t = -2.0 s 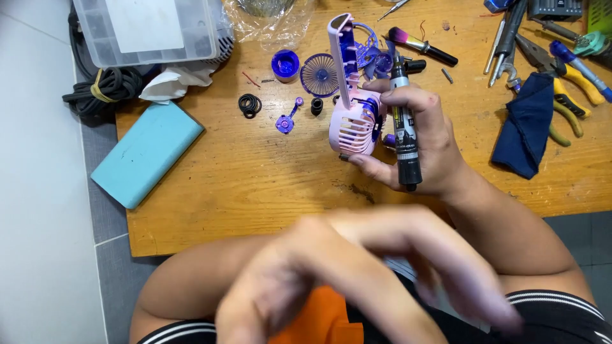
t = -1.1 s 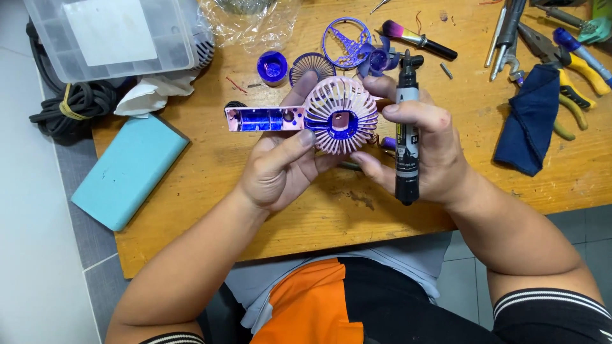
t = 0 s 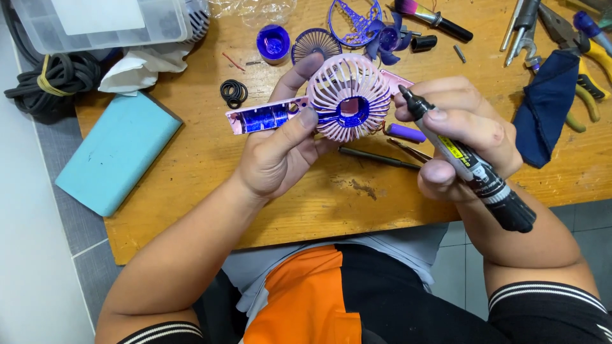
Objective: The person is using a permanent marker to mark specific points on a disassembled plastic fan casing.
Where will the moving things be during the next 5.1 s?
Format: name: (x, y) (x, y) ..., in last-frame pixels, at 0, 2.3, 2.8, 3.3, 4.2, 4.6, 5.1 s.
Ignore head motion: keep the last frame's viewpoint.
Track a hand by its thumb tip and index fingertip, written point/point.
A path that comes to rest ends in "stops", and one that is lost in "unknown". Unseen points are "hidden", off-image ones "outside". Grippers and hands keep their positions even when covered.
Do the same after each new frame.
pink plastic fan casing: (332, 103) (339, 116) (343, 115) (340, 115) (341, 126) stops
black marker with yellow label: (467, 161) hidden hidden (584, 277) (488, 162) (480, 165) (477, 168)
left hand: (314, 117)/(315, 60) (312, 118)/(331, 77) (318, 116)/(336, 76) (316, 114)/(333, 74) (324, 119)/(338, 83) stops

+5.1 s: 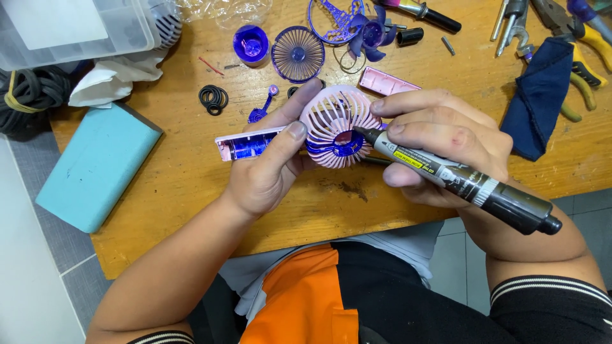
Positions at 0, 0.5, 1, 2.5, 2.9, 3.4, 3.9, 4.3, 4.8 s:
left hand: (301, 126)/(316, 86) (302, 126)/(317, 86) (302, 125)/(316, 86) (303, 128)/(319, 89) (303, 127)/(318, 89) (301, 130)/(314, 89) (298, 132)/(310, 86) (297, 130)/(313, 98) (298, 129)/(314, 100)
right hand: (385, 177)/(393, 136) (383, 180)/(390, 138) (389, 174)/(397, 130) (389, 181)/(397, 138) (391, 179)/(396, 138) (389, 182)/(393, 141) (397, 187)/(394, 145) (402, 182)/(396, 135) (396, 188)/(392, 141)

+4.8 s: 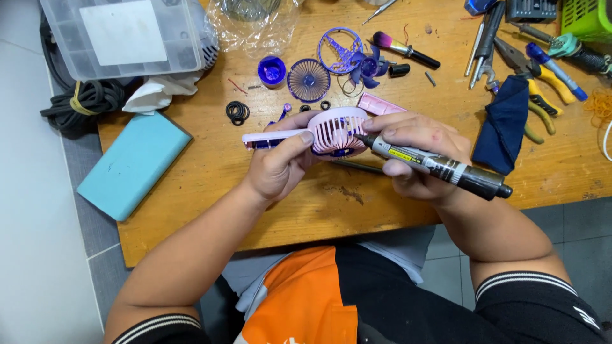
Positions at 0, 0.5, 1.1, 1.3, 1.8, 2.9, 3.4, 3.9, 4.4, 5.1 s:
black marker with yellow label: (432, 165) (426, 156) (427, 159) (425, 163) (424, 168) (426, 154) (430, 151) (426, 152) (426, 154) (425, 157)
left hand: (308, 136)/(322, 115) (309, 133)/(320, 111) (309, 137)/(319, 114) (309, 136)/(319, 114) (307, 136)/(317, 114) (306, 127)/(320, 110) (309, 126)/(321, 117) (310, 131)/(320, 123) stops
right hand: (384, 173)/(382, 141) (381, 164)/(377, 133) (380, 168)/(378, 137) (378, 171)/(376, 141) (377, 176)/(376, 143) (393, 167)/(384, 133) (396, 165)/(385, 130) (385, 167)/(378, 135) (383, 169)/(375, 138) (379, 169)/(373, 141)

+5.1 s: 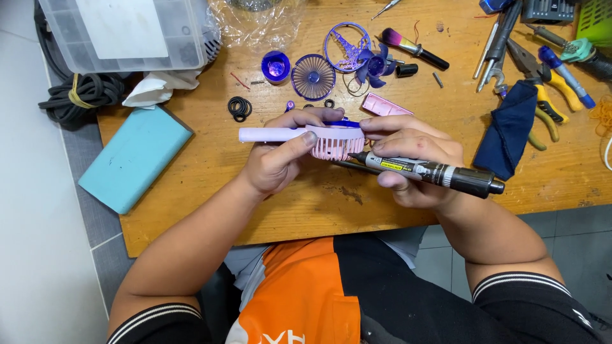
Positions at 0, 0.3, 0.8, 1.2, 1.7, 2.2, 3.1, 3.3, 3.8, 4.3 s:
pink plastic fan casing: (320, 139) (319, 138) (320, 137) (320, 138) (319, 138) (320, 139) (320, 141) (320, 140) (309, 129) (251, 102)
black marker with yellow label: (427, 172) (425, 173) (429, 171) (434, 168) (429, 172) (428, 173) (429, 170) (429, 174) (459, 155) (370, 105)
left hand: (312, 137)/(321, 130) (310, 135)/(320, 128) (312, 138)/(322, 129) (313, 138)/(323, 129) (312, 138)/(322, 129) (314, 138)/(322, 130) (313, 140)/(323, 132) (314, 140)/(323, 132) (296, 128)/(308, 116) (220, 93)/(259, 84)
right hand: (380, 182)/(375, 151) (378, 184)/(374, 153) (385, 182)/(379, 149) (390, 182)/(382, 148) (384, 185)/(379, 151) (385, 185)/(379, 152) (385, 182)/(380, 148) (381, 184)/(377, 152) (415, 162)/(404, 128) (353, 105)/(356, 95)

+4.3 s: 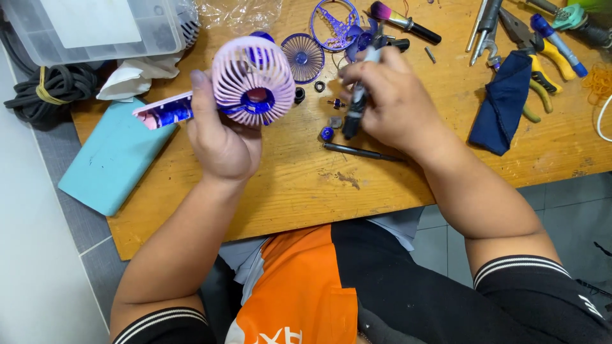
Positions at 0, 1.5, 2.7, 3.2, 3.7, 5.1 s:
pink plastic fan casing: (236, 88) (280, 139) (295, 167) (309, 177) (303, 152) (301, 143)
black marker with yellow label: (362, 86) (397, 69) (364, 108) (370, 117) (465, 79) hidden
smooth black marker cap: (401, 45) (361, 73) (432, 54) (412, 81) (516, 9) hidden
left hand: (202, 79)/(243, 68) (252, 119)/(304, 112) (283, 147)/(329, 162) (304, 162)/(340, 173) (293, 140)/(343, 118) (287, 128)/(333, 116)
right hand: (344, 87)/(347, 76) (359, 90)/(379, 67) (448, 32)/(432, 30) (385, 95)/(386, 72) (522, 18)/(488, 31) (430, 36)/(423, 9)

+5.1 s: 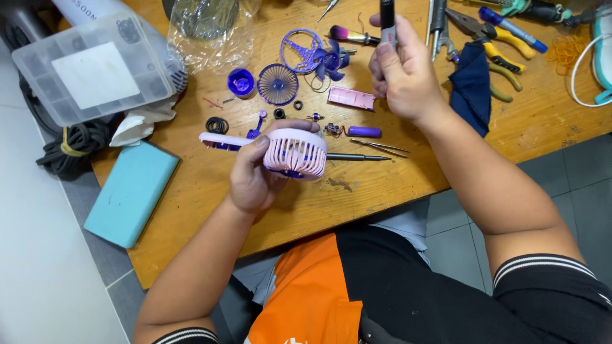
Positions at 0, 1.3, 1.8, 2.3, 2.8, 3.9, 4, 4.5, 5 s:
pink plastic fan casing: (281, 152) (275, 135) stops
white-labelled permanent marker: (388, 34) (375, 70) (391, 107) (396, 123) (390, 129) (395, 138) stops
black marker cap with stepped tip: (387, 11) hidden (331, 71) stops
left hand: (265, 140)/(307, 125) (261, 131)/(280, 112) (265, 135)/(283, 116) (264, 138)/(278, 116) (266, 139)/(281, 117) (272, 142)/(285, 125) stops
right hand: (378, 44)/(369, 24) (383, 65)/(364, 58) (363, 127)/(361, 99) (350, 147)/(349, 114) (345, 146)/(345, 120) (347, 152)/(347, 122) (345, 152)/(346, 122) (347, 152)/(345, 120) (345, 149)/(346, 117)

